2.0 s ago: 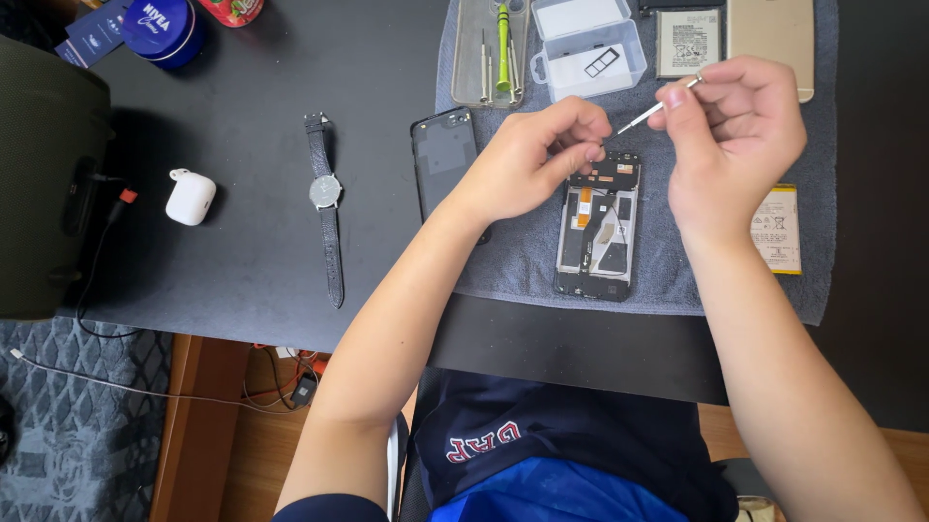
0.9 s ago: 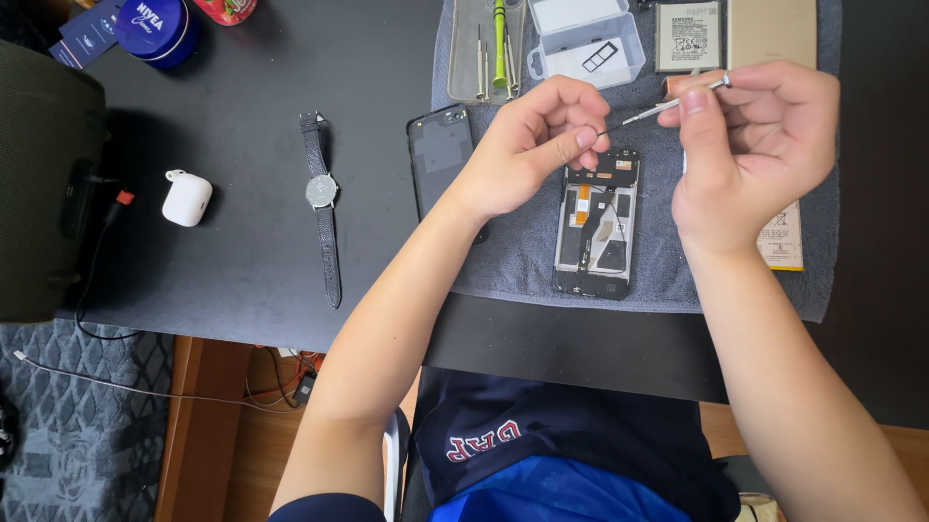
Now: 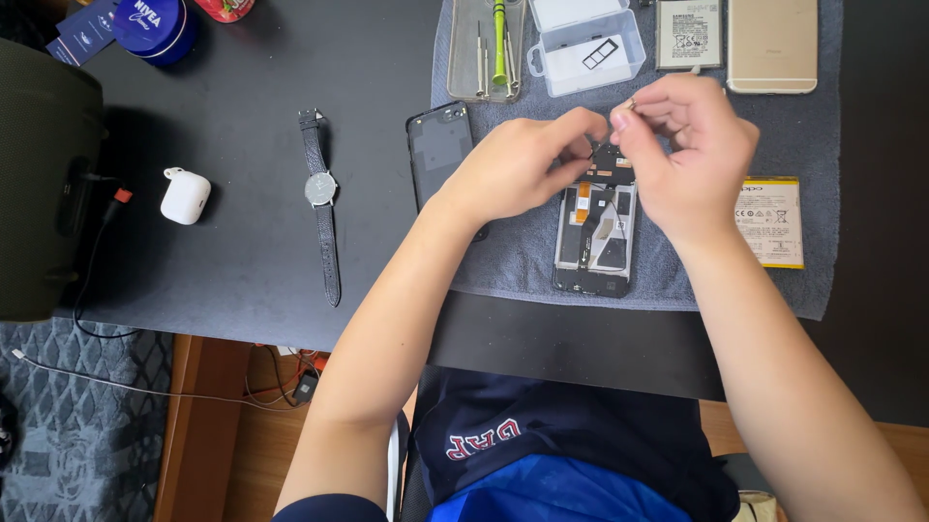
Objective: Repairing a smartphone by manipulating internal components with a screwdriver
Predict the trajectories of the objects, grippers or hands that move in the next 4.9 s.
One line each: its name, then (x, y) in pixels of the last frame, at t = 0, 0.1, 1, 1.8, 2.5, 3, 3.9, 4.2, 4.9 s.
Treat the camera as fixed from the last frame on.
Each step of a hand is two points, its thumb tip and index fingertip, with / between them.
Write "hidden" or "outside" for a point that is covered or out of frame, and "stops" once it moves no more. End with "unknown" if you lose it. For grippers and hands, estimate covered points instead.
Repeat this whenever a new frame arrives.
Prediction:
silver precision screwdriver: (615, 128) (608, 128) (596, 138) (592, 134) (586, 138) (584, 139) (586, 138) (588, 137) (595, 137)
left hand: (581, 165)/(596, 140) (576, 168)/(594, 139) (571, 177)/(573, 165) (540, 156)/(555, 159) stops
right hand: (621, 107)/(640, 102) (613, 113)/(633, 106) (596, 129)/(610, 119) (590, 135)/(599, 123) (585, 137)/(595, 122) (590, 138)/(591, 128) (587, 138)/(593, 124) (591, 141)/(595, 125) (586, 138)/(608, 123)

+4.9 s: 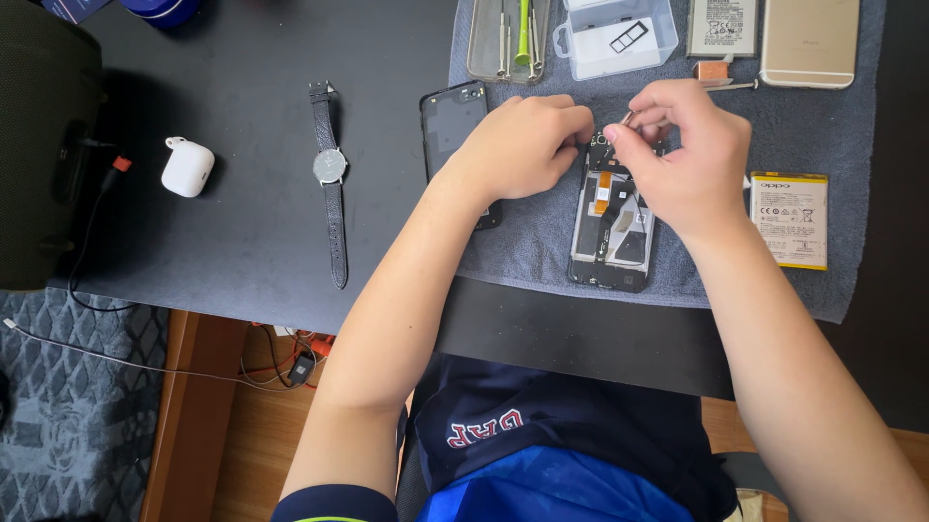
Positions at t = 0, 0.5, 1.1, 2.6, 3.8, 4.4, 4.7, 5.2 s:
silver precision screwdriver: (621, 123) (691, 91) (716, 89) (752, 77) (743, 83) stops
left hand: (562, 145)/(577, 148) (594, 153)/(599, 126) (595, 176)/(597, 133) (588, 61)/(599, 68) (582, 42)/(592, 61) (582, 42)/(586, 53) (577, 33)/(584, 47) (581, 55)/(580, 50)
right hand: (611, 125)/(638, 109) (696, 64)/(734, 48) (738, 46)/(778, 32) (768, 44)/(806, 27) stops

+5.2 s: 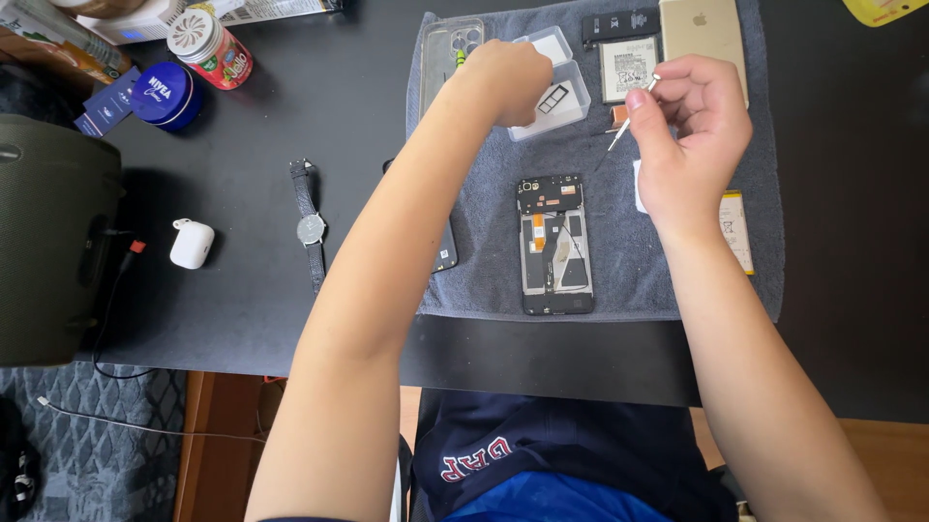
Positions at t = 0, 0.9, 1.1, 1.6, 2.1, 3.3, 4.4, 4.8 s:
silver precision screwdriver: (627, 123) (625, 120) (626, 122) (629, 122) (630, 120) (565, 144) (574, 133) (581, 131)
left hand: (516, 107)/(514, 103) (500, 87)/(511, 97) (498, 88)/(504, 97) (510, 95)/(520, 98) (515, 106)/(518, 102) (513, 166)/(521, 164) (533, 168)/(541, 152) (539, 168)/(548, 153)
right hand: (635, 89)/(660, 77) (634, 88)/(657, 76) (635, 90)/(658, 76) (636, 90)/(662, 76) (636, 89)/(662, 75) (572, 125)/(586, 110) (588, 112)/(607, 106) (597, 106)/(619, 105)

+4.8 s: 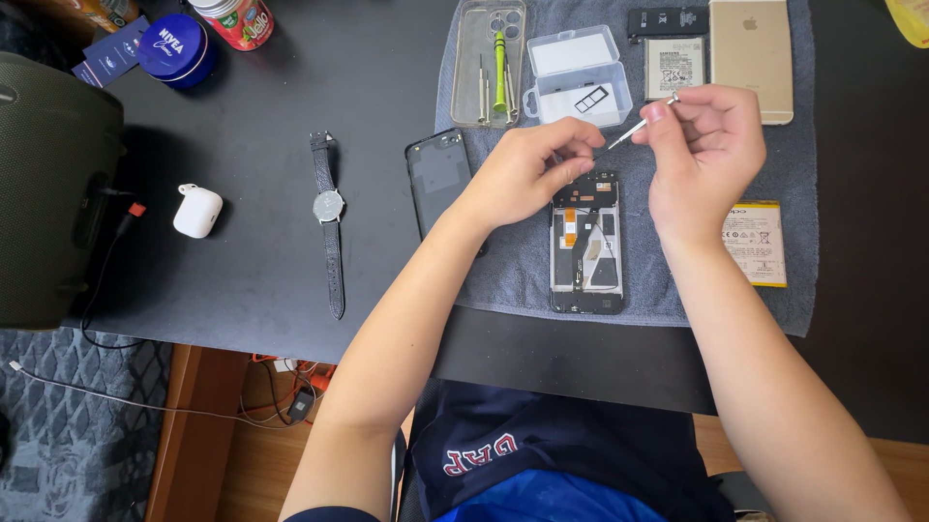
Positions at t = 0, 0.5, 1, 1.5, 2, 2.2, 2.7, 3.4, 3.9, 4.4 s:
silver precision screwdriver: (637, 126) (606, 141) (596, 141) (589, 143) stops
left hand: (586, 162)/(598, 147) (577, 169)/(593, 152) (573, 169)/(581, 153) (546, 168)/(581, 146) (533, 153)/(556, 144) (533, 153)/(556, 147) stops
right hand: (658, 102)/(683, 102) (611, 125)/(622, 117) (601, 136)/(607, 121) (597, 141)/(599, 125) stops

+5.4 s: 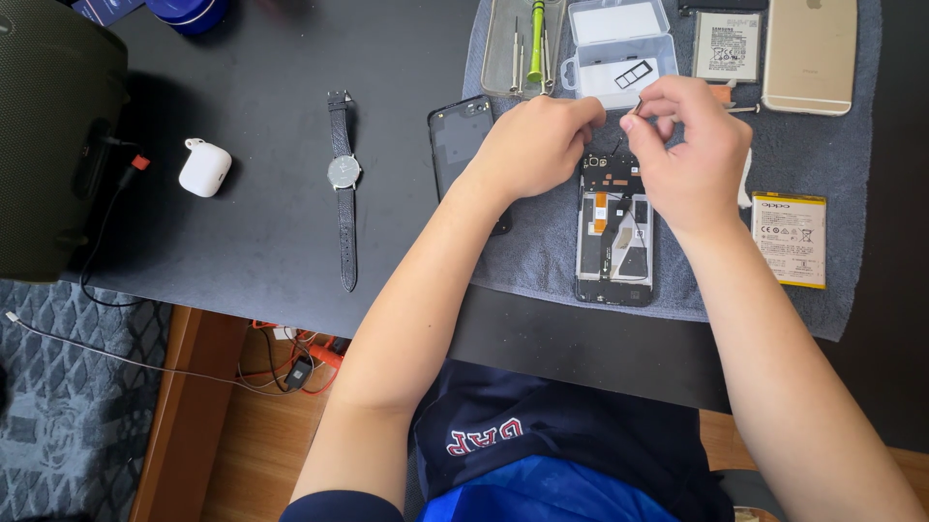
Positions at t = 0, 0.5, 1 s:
silver precision screwdriver: (629, 123) (628, 125) (691, 112)
left hand: (573, 130)/(588, 130) (587, 140)/(592, 136) (600, 194)/(616, 146)
right hand: (632, 116)/(646, 99) (633, 116)/(647, 100) (714, 89)/(735, 70)

